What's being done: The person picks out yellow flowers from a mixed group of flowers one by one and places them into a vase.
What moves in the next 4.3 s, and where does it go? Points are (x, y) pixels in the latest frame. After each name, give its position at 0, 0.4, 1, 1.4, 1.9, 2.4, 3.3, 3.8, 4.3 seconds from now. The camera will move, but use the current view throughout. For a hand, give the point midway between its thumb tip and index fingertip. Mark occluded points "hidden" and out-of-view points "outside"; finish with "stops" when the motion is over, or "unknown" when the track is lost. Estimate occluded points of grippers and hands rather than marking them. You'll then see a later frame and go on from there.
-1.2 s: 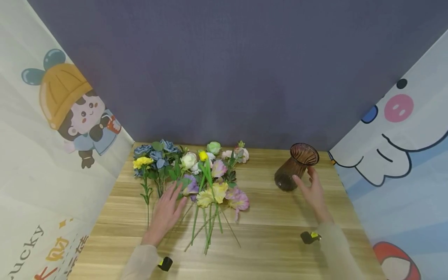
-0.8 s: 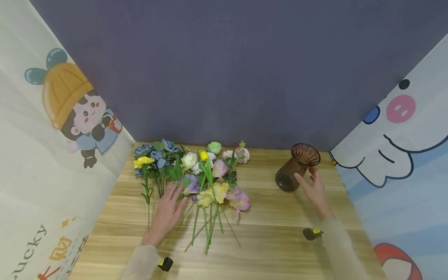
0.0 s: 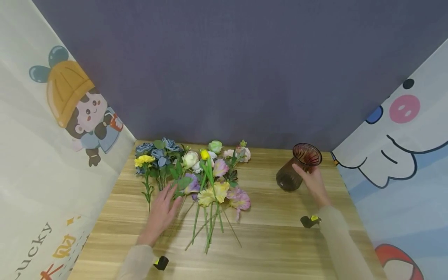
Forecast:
left hand: (178, 193) (169, 192) (162, 191) (158, 189) (150, 189) (144, 188) (147, 192) (148, 190) (150, 184)

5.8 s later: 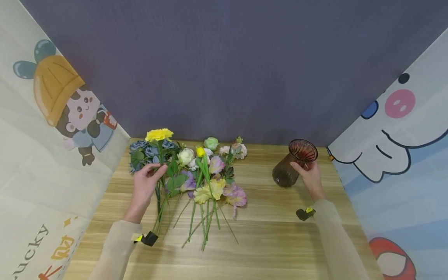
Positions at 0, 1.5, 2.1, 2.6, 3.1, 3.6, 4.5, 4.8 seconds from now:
yellow carnation: (159, 135) (177, 115) (176, 105) (173, 102) (181, 101) (196, 97) (222, 97) (233, 104)
left hand: (165, 166) (196, 145) (197, 136) (201, 130) (213, 124) (230, 116) (251, 118) (259, 124)

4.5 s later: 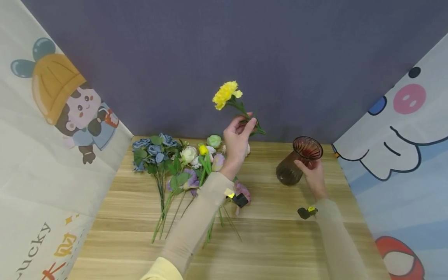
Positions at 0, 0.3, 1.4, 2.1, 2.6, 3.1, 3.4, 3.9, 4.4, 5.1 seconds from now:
yellow carnation: (227, 95) (238, 102) (252, 120) (249, 123) (257, 130) (263, 136) (288, 109) stops
left hand: (256, 116) (264, 122) (277, 134) (274, 136) (278, 137) (284, 141) (276, 134) (273, 138) (265, 146) (258, 155)

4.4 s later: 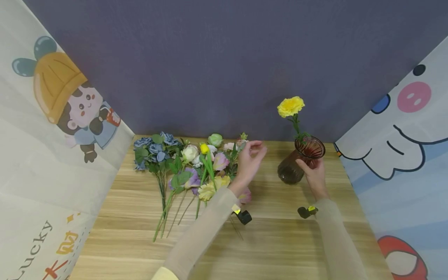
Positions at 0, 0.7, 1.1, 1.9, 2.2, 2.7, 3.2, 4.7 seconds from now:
left hand: (266, 145) (259, 154) (255, 157) (236, 163) (230, 162) (219, 163) (213, 163) (206, 162)

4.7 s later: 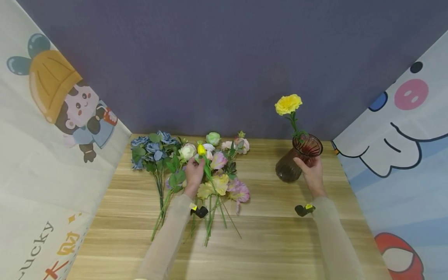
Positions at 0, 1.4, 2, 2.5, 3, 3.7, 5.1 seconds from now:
yellow tulip: (201, 149) (194, 145) (195, 132) (194, 121) (200, 109) (226, 113) (251, 130)
left hand: (204, 161) (195, 148) (198, 136) (200, 123) (208, 111) (234, 114) (260, 127)

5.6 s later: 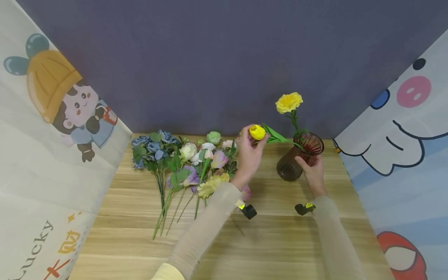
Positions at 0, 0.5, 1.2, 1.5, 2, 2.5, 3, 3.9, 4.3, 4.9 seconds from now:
yellow tulip: (257, 132) (262, 135) (270, 135) (275, 133) (283, 132) (289, 129) (293, 127) (303, 133) stops
left hand: (267, 130) (272, 134) (280, 134) (284, 130) (289, 131) (295, 128) (299, 128) (294, 139) (287, 146) (277, 155)

